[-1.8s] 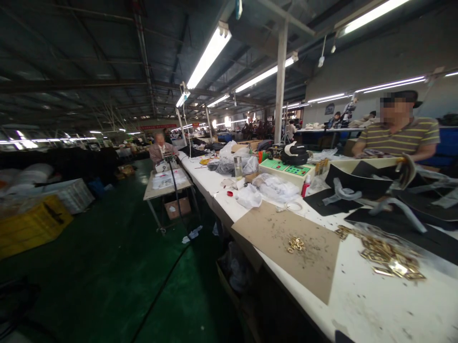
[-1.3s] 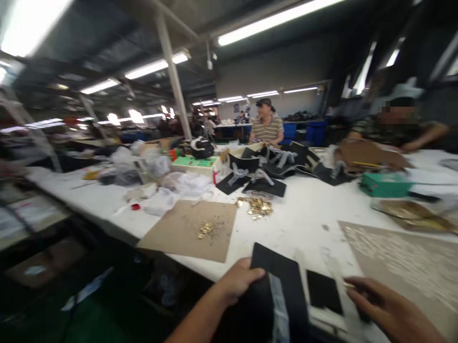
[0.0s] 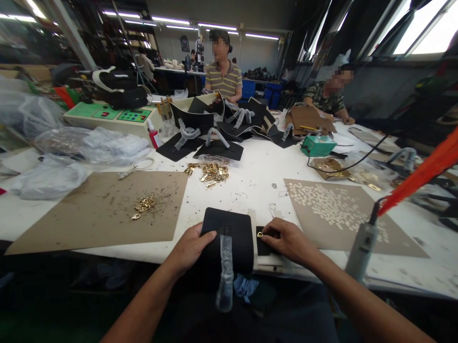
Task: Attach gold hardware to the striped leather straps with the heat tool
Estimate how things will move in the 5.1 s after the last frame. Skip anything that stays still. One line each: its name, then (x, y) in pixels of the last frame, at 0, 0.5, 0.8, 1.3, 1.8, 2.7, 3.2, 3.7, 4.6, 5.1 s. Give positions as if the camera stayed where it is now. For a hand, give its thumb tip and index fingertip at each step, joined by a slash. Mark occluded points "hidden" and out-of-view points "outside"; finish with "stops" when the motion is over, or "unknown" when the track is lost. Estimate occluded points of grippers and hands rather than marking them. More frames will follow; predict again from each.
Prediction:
black and beige striped leather panel: (228, 243) (227, 244) (227, 244) (226, 249) (249, 331) (277, 329) (268, 279) (268, 287) (266, 280) (270, 256)
left hand: (219, 231)/(222, 224) (218, 231)/(222, 224) (218, 231)/(222, 224) (216, 236)/(221, 228) (246, 304)/(258, 270) (264, 275)/(259, 266) (255, 238)/(248, 232) (255, 239)/(245, 219) (260, 239)/(261, 229) (257, 235)/(258, 228)
right hand: (264, 237)/(264, 238) (264, 236)/(262, 239) (263, 237)/(260, 239) (264, 237)/(260, 231) (264, 330)/(246, 282) (274, 270)/(271, 271) (268, 235)/(267, 237) (268, 234)/(268, 236) (268, 235)/(269, 232) (311, 221)/(312, 215)

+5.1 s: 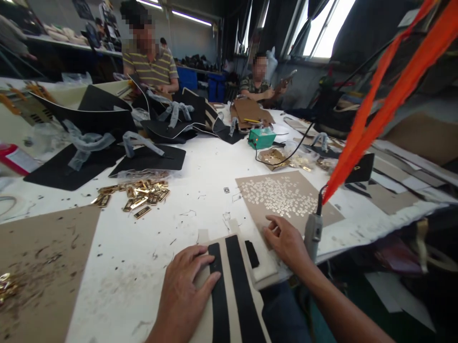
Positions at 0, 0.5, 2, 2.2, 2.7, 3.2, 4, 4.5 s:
black and beige striped leather panel: (229, 295) (229, 300) (231, 326) (233, 324) (231, 320) (227, 317) (229, 294) (233, 305)
grey corded tool with orange strap: (312, 238) (312, 238) (312, 238) (312, 238) (312, 238) (312, 238) (338, 245) (287, 235)
small metal backing plate: hidden hidden (220, 265) (215, 262) (214, 263) (212, 271) (209, 270) (214, 276)
left hand: (211, 272)/(211, 262) (211, 270)/(211, 260) (216, 281)/(215, 270) (217, 280)/(216, 268) (217, 280)/(215, 269) (216, 278)/(216, 266) (211, 273)/(213, 263) (217, 282)/(216, 272)
right hand: (266, 228)/(266, 219) (292, 219)/(291, 215) (224, 268)/(229, 274) (218, 268)/(221, 272) (219, 267)/(222, 272) (220, 264)/(219, 265) (321, 244)/(324, 246) (247, 245)/(253, 230)

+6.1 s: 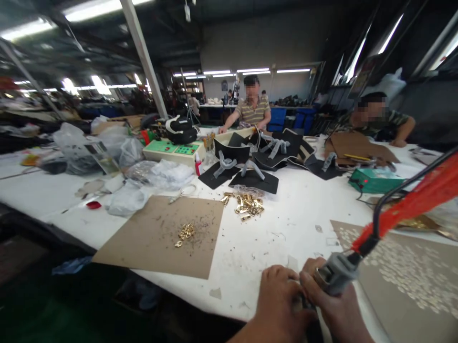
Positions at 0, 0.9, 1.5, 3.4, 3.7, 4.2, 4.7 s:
black and beige striped leather panel: (308, 326) (320, 328) (323, 327) (227, 327) (241, 332) (271, 301) (272, 305)
grey corded tool with orange strap: (331, 279) outside outside hidden hidden outside outside
gold oval hardware piece: hidden hidden hidden hidden (285, 251) (310, 289) (309, 290)
left hand: (315, 318)/(310, 295) (305, 305)/(308, 294) (313, 305)/(311, 292) (196, 331)/(217, 306) (221, 300)/(232, 281) (257, 275)/(260, 260) (258, 278)/(261, 265)

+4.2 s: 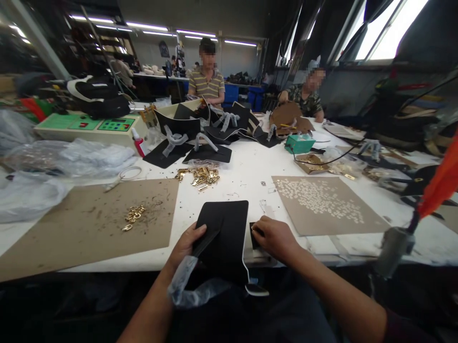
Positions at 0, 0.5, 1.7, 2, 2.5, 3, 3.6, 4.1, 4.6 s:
black and beige striped leather panel: (223, 242) (223, 244) (223, 247) (224, 244) (236, 302) (286, 305) (274, 295) (265, 273) (262, 268)
small metal backing plate: hidden hidden hidden hidden hidden hidden outside (271, 294) (268, 288)
left hand: (209, 226)/(213, 217) (210, 228)/(214, 220) (203, 237)/(214, 227) (208, 231)/(214, 222) (241, 294)/(233, 259) (266, 285)/(254, 250) (261, 249)/(258, 243) (252, 227)/(252, 226) (250, 226)/(251, 223)
right hand: (256, 230)/(257, 235) (255, 234)/(255, 232) (251, 242)/(251, 244) (276, 215)/(271, 211) outside/(235, 253) (303, 264)/(277, 261) (269, 245)/(266, 241) (263, 228)/(261, 221) (260, 226)/(259, 221)

